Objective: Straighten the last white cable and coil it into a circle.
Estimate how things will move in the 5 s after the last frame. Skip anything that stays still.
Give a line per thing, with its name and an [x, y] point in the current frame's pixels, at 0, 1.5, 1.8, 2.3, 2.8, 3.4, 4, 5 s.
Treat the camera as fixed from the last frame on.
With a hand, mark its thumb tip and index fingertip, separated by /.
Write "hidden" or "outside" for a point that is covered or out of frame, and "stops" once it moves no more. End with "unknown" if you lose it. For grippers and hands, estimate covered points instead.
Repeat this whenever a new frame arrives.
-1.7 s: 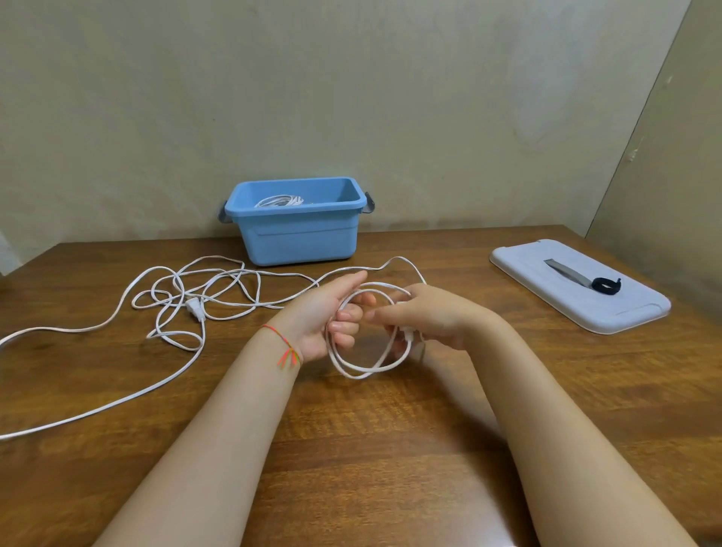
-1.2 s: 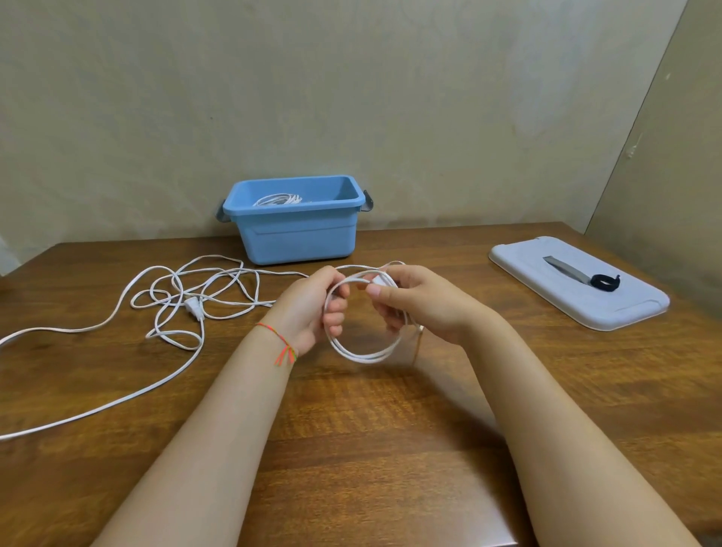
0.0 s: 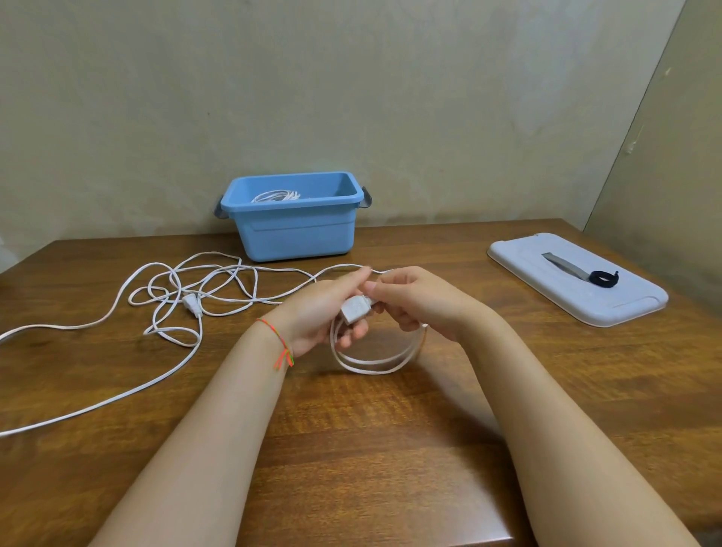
long white extension cable: [336, 325] [346, 338] [325, 267] [333, 329] [316, 262] [292, 249] [288, 255] [343, 357]
left hand: [374, 274]/[378, 314] [355, 258]/[347, 284] [326, 261]/[317, 283] [332, 251]/[320, 276] [307, 256]/[301, 276] [285, 250]/[283, 273] [287, 260]/[280, 283] [389, 302]/[385, 309]
right hand: [364, 287]/[373, 311] [378, 260]/[389, 285] [386, 247]/[383, 270] [368, 266]/[370, 290] [380, 272]/[385, 267] [321, 321]/[323, 328] [364, 280]/[358, 288] [366, 326]/[372, 345]

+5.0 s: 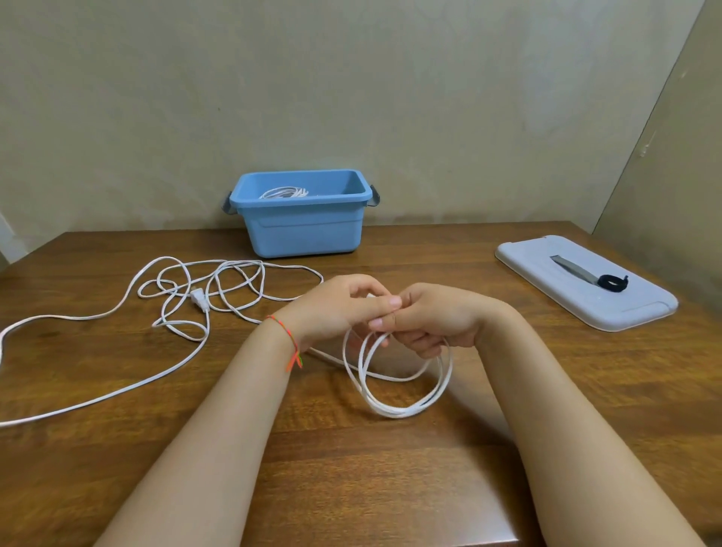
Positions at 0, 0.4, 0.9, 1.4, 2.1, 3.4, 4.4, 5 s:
long white extension cable: [350, 355] [349, 328] [342, 324] [343, 312] [345, 258] [319, 240] [318, 270] [323, 278]
left hand: [397, 301]/[392, 308] [389, 294]/[384, 275] [350, 262]/[359, 251] [338, 254]/[353, 248] [345, 241]/[364, 257] [324, 248]/[314, 283] [362, 272]/[373, 279] [324, 252]/[326, 280]
right hand: [374, 325]/[379, 344] [377, 273]/[377, 290] [383, 260]/[365, 263] [386, 253]/[368, 253] [401, 237]/[385, 256] [352, 270]/[360, 277] [381, 251]/[370, 254] [375, 256]/[366, 256]

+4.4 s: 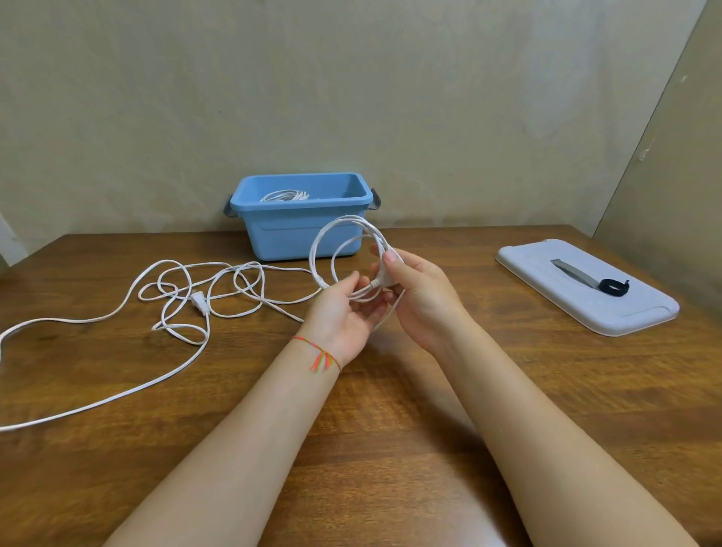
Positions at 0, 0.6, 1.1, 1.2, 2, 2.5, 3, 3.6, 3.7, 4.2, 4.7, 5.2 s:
long white extension cable: [318, 273] [324, 281] [350, 293] [359, 309] [341, 272] [361, 340] [309, 267] [307, 286] [312, 287] [318, 281] [334, 309] [339, 342]
left hand: [362, 276]/[374, 282] [324, 255]/[327, 284] [351, 278]/[372, 283] [356, 264]/[384, 293] [335, 249]/[358, 269] [390, 279]/[386, 321] [309, 274]/[307, 294] [299, 251]/[318, 271] [312, 253]/[325, 271] [322, 277]/[322, 279] [343, 274]/[359, 297] [374, 267]/[373, 305]
right hand: [382, 255]/[370, 257] [376, 259]/[366, 260] [404, 238]/[398, 278] [401, 239]/[413, 290] [404, 242]/[401, 280] [390, 290]/[398, 317] [361, 262]/[354, 281] [357, 304]/[357, 306] [365, 302]/[365, 301] [369, 280]/[366, 277] [377, 277]/[370, 290] [362, 303]/[364, 301]

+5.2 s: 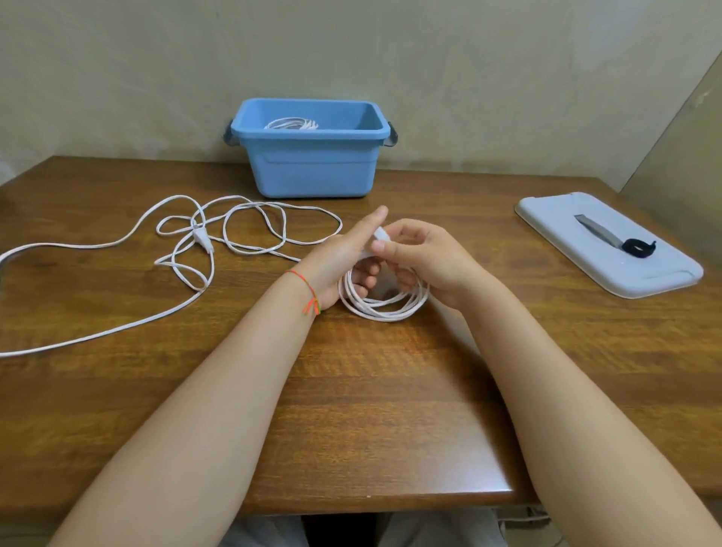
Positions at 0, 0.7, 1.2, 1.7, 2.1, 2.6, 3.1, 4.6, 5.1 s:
long white extension cable: [347, 288] [364, 240] [356, 214] [383, 286] [400, 257] [377, 228] [360, 213] [318, 217] [337, 215]
left hand: [390, 211]/[385, 252] [378, 219]/[389, 227] [349, 202]/[349, 232] [405, 261]/[401, 275] [417, 236]/[422, 242] [363, 203]/[374, 214] [387, 227]/[390, 234] [256, 202]/[248, 206] [309, 141]/[327, 154]
right hand: [374, 248]/[376, 247] [417, 203]/[424, 236] [404, 206]/[398, 232] [403, 238]/[407, 264] [430, 200]/[425, 229] [400, 262]/[402, 264] [395, 211]/[391, 229] [473, 258]/[497, 253] [429, 233]/[442, 194]

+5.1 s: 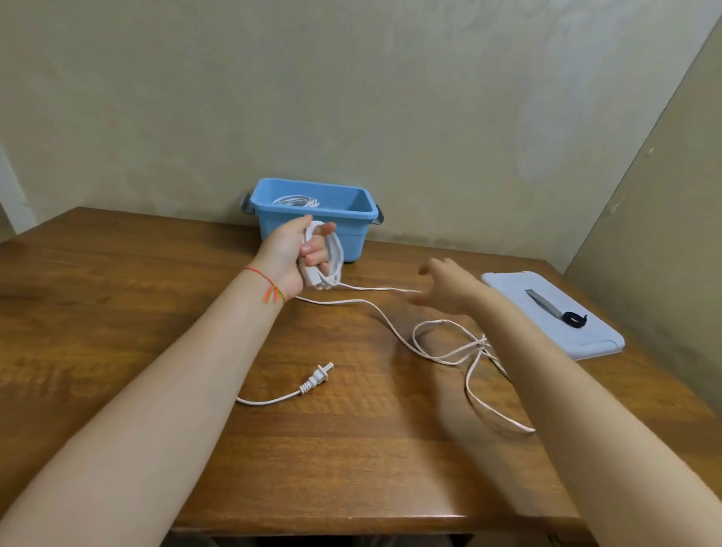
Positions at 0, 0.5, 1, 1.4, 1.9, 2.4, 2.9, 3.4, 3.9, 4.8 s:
long white extension cable: [334, 276] [330, 275] [337, 304] [357, 305] [303, 277] [352, 295] [322, 273] [332, 314] [318, 291] [332, 277]
left hand: [319, 220]/[333, 232] [296, 239]/[290, 248] [349, 238]/[357, 259] [362, 258]/[341, 287] [247, 238]/[258, 254] [366, 267]/[361, 286] [273, 239]/[273, 255] [353, 240]/[354, 264] [321, 246]/[311, 269] [286, 239]/[273, 261]
right hand: [407, 296]/[419, 265] [383, 281]/[386, 286] [359, 293]/[366, 301] [399, 287]/[401, 282] [425, 303]/[432, 307] [367, 269]/[373, 288] [402, 277]/[407, 282] [347, 299]/[350, 306] [434, 317]/[430, 318] [413, 281]/[421, 279]

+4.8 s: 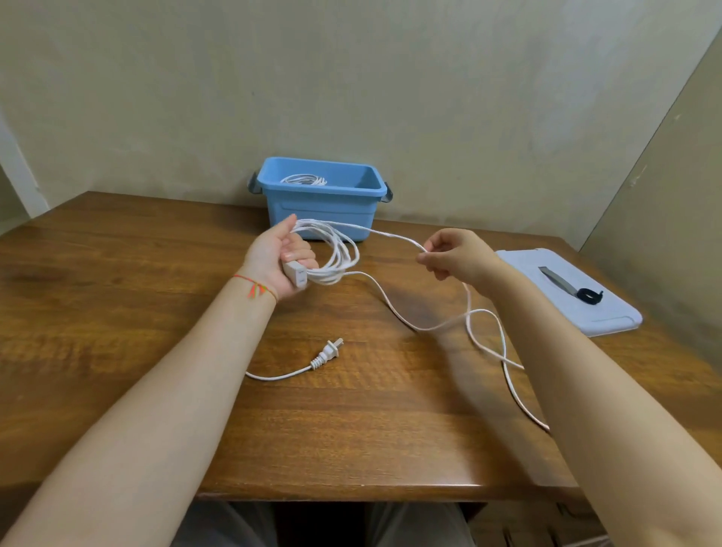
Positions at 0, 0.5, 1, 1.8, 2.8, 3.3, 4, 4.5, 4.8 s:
long white extension cable: [341, 255] [342, 256] [372, 287] [369, 267] [356, 296] [294, 275] [360, 309] [339, 252] [358, 262]
left hand: [293, 218]/[281, 240] [311, 204]/[319, 229] [376, 237]/[368, 266] [320, 228]/[323, 245] [388, 261]/[358, 291] [288, 227]/[284, 241] [389, 276]/[364, 280] [287, 208]/[298, 231] [361, 202]/[372, 231]
right hand: [422, 258]/[431, 256] [400, 295]/[411, 303] [377, 236]/[394, 250] [399, 264]/[409, 281] [410, 280]/[382, 293] [480, 283]/[482, 278] [391, 248]/[400, 249] [412, 282]/[419, 283] [364, 287]/[366, 293]

